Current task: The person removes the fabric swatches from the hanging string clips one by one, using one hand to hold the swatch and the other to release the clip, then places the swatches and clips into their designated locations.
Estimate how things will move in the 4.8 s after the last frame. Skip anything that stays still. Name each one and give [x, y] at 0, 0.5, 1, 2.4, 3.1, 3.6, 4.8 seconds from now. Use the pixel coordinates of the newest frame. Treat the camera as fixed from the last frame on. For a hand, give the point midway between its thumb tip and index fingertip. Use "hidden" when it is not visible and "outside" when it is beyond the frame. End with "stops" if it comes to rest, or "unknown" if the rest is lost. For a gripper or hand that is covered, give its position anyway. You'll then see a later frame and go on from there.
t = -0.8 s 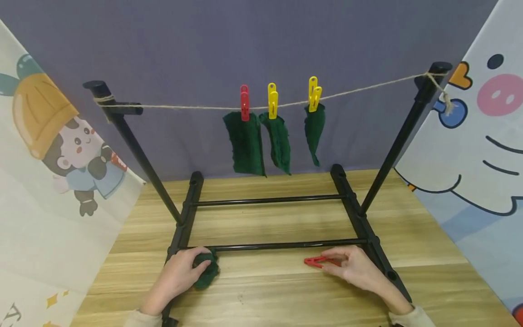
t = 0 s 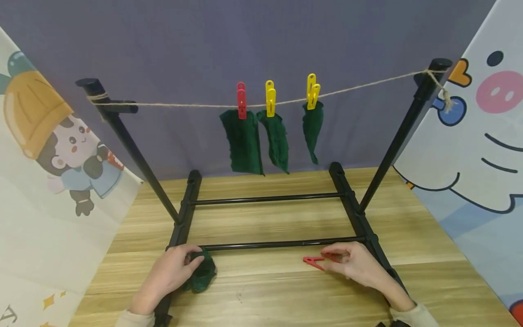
left hand: [203, 258] [199, 242] [203, 231] [213, 188] [218, 159] [221, 141] [244, 119]
right hand: [326, 260] [330, 237] [323, 220] [302, 172] [278, 134] [263, 104] [237, 90]

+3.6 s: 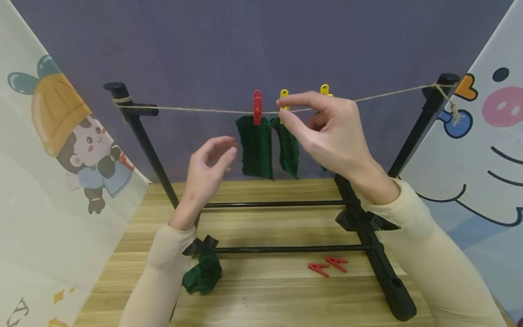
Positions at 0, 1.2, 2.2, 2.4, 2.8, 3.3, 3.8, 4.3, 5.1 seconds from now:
red clothespin: [257, 108] [257, 108] [256, 109] [256, 109] [256, 111] [257, 112] [259, 110] [264, 106] [267, 100]
left hand: [236, 145] [259, 124] [257, 126] [258, 125] [259, 126] [257, 125] [256, 125] [254, 125] [252, 128]
right hand: [282, 111] [255, 97] [255, 101] [254, 101] [256, 104] [256, 105] [262, 100] [270, 95] [276, 90]

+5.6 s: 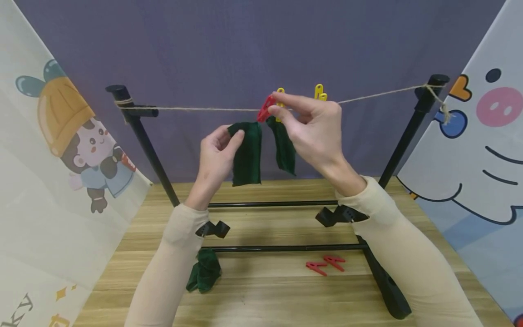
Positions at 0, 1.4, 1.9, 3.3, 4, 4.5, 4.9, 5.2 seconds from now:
wide dark green fabric swatch: [248, 153] [248, 165] [250, 170] [242, 190] [236, 212] [234, 225] [231, 241] [230, 244]
red clothespin: [266, 108] [275, 139] [275, 148] [296, 191] [303, 216] [307, 227] [313, 239] [315, 245]
left hand: [245, 133] [247, 146] [249, 152] [241, 176] [234, 199] [232, 214] [232, 226] [231, 231]
right hand: [273, 102] [279, 141] [281, 150] [296, 194] [308, 217] [314, 228] [320, 239] [322, 244]

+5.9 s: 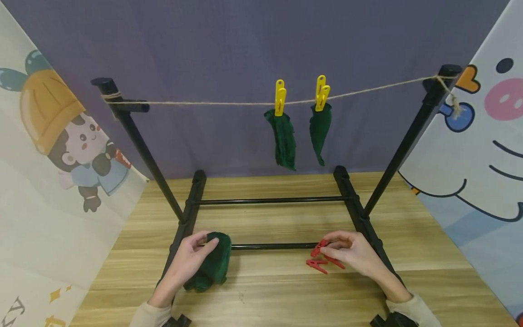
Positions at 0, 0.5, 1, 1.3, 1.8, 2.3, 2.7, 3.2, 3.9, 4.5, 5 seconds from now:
wide dark green fabric swatch: [217, 258] [213, 263] [214, 271] [214, 272] [213, 275] stops
red clothespin: [319, 249] [318, 252] [319, 254] [318, 261] [316, 268] stops
left hand: [219, 241] [216, 247] [217, 255] [216, 259] [217, 263] [211, 254] [210, 245] [216, 235] [229, 218] [235, 207] [242, 198]
right hand: [327, 247] [326, 251] [324, 255] [326, 262] [327, 270] [329, 260] [329, 249] [331, 229] [329, 214] [321, 203] [317, 194]

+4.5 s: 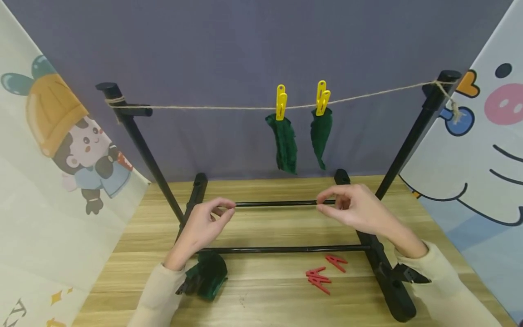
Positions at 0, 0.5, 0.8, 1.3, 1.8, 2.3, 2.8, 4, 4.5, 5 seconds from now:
left hand: [236, 210] [243, 201] [246, 196] [249, 185] [251, 178] [257, 169] [264, 158] [280, 132] stops
right hand: [321, 207] [318, 197] [315, 188] [313, 171] [307, 155] [306, 134] [300, 111] [280, 96] [279, 103] [284, 100]

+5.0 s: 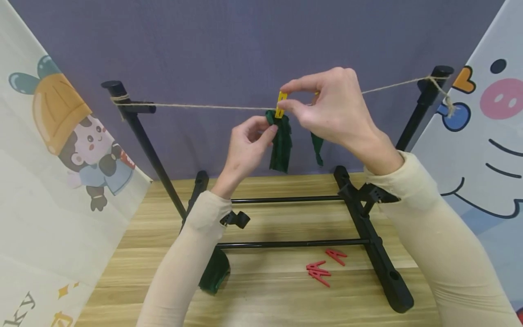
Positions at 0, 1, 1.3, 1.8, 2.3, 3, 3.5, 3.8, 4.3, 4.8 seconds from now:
narrow dark green fabric swatch: [280, 143] [269, 141] [265, 145] [263, 151] [261, 156] [256, 163] [251, 172] [247, 178] [249, 188] [248, 193]
yellow clothespin: [281, 104] [292, 87] [294, 94] [294, 110] [295, 123] [295, 141] [294, 156] [295, 164] [300, 176] [300, 187]
left hand: [279, 125] [267, 129] [263, 134] [261, 140] [258, 146] [253, 154] [247, 163] [244, 169] [245, 181] [242, 187]
right hand: [283, 96] [303, 76] [306, 84] [306, 102] [304, 118] [304, 137] [304, 153] [303, 162] [309, 174] [309, 184]

